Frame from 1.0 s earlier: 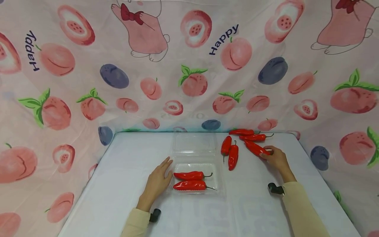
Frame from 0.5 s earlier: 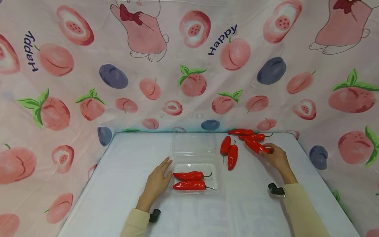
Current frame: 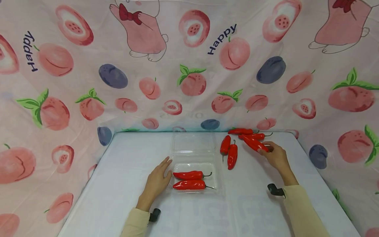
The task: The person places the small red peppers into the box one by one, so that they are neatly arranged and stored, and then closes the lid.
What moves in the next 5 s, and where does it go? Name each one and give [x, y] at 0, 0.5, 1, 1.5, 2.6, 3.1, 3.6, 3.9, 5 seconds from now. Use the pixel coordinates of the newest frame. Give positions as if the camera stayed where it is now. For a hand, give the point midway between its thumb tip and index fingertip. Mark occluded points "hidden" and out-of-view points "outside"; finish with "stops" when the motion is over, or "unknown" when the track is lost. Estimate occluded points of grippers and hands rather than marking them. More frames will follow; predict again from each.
red pepper: [255, 145] [252, 145] [247, 145] [243, 147] [234, 149] [228, 152] [222, 154] [218, 157] [203, 162]
right hand: [262, 146] [260, 146] [255, 146] [250, 148] [242, 151] [236, 154] [230, 156] [226, 157] [212, 162]

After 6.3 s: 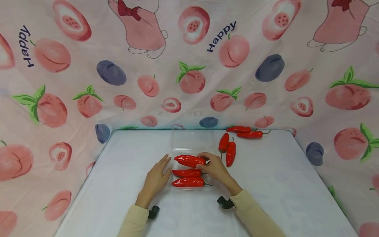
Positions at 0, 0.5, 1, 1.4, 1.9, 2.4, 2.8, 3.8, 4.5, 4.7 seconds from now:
right hand: [198, 161] [196, 161] [195, 162] [195, 162] [195, 158] [197, 154] [200, 152] [216, 148] [228, 147] [230, 148]

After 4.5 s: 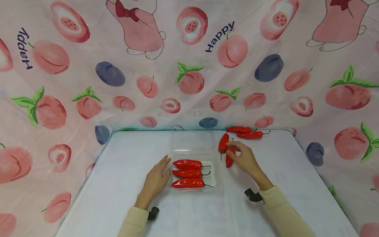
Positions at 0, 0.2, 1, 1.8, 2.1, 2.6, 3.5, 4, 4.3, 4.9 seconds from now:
right hand: [228, 148] [229, 148] [231, 151] [231, 157] [231, 158] [234, 157] [237, 156] [241, 155] [240, 155] [234, 154]

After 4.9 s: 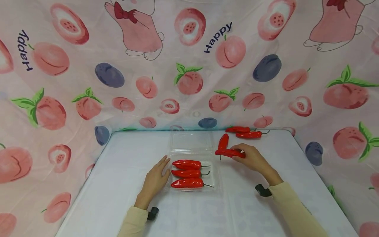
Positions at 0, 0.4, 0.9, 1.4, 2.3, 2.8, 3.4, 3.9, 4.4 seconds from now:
red pepper: [230, 153] [225, 153] [218, 154] [212, 155] [201, 157] [195, 157] [193, 157] [191, 157] [189, 157]
right hand: [233, 154] [228, 154] [221, 155] [215, 156] [204, 157] [200, 157] [198, 157] [196, 157] [193, 156]

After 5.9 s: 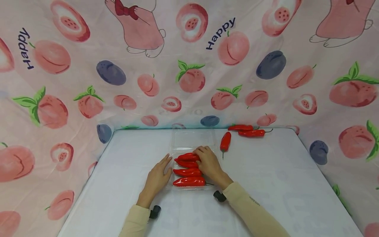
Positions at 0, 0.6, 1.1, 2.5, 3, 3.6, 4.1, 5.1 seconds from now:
right hand: [196, 157] [196, 157] [196, 157] [195, 160] [197, 156] [202, 152] [210, 148] [231, 143]

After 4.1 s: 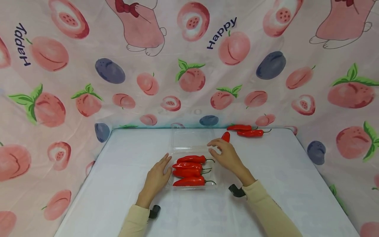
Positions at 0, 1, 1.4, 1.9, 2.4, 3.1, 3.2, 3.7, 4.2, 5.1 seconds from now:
right hand: [209, 148] [230, 143] [235, 141] [232, 140] [229, 139] stops

